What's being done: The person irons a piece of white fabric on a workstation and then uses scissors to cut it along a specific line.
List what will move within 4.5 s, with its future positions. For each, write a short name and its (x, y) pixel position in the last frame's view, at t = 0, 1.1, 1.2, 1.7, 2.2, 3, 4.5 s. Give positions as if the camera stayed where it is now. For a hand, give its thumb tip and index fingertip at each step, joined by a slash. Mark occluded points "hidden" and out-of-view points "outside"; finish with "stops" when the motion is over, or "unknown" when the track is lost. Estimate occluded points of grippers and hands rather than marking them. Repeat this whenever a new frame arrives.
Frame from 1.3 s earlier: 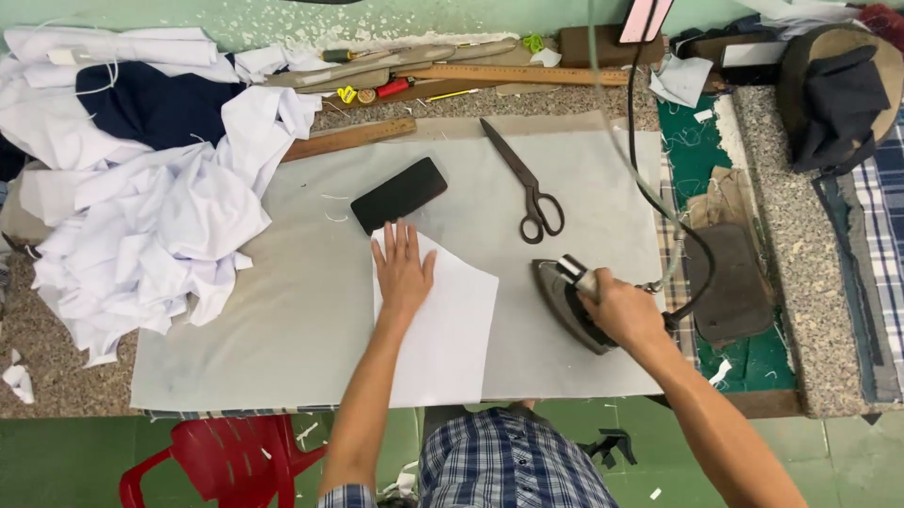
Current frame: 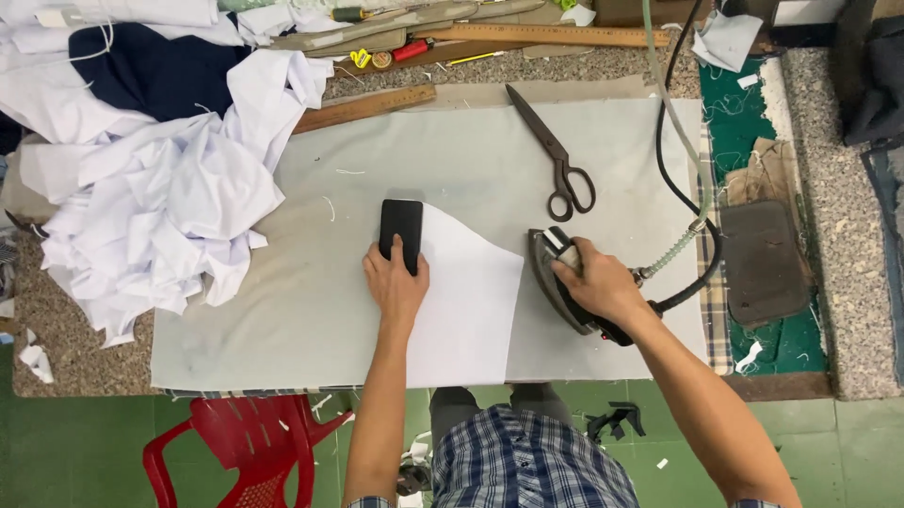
steam iron: (571, 285) (527, 266) (542, 274) (639, 302) (634, 296) (497, 326) (778, 275)
black phone-shaped slab: (400, 237) (401, 236) (403, 235) (498, 256) (487, 260) (416, 295) (610, 285)
left hand: (417, 254)/(397, 236) (428, 249)/(395, 229) (424, 249)/(396, 228) (492, 277)/(516, 251) (495, 280)/(500, 251) (425, 292)/(418, 272) (621, 294)/(595, 263)
right hand: (551, 269)/(573, 246) (502, 243)/(526, 243) (520, 252)/(543, 252) (639, 278)/(668, 264) (632, 316)/(669, 267) (487, 306)/(509, 306) (791, 240)/(803, 264)

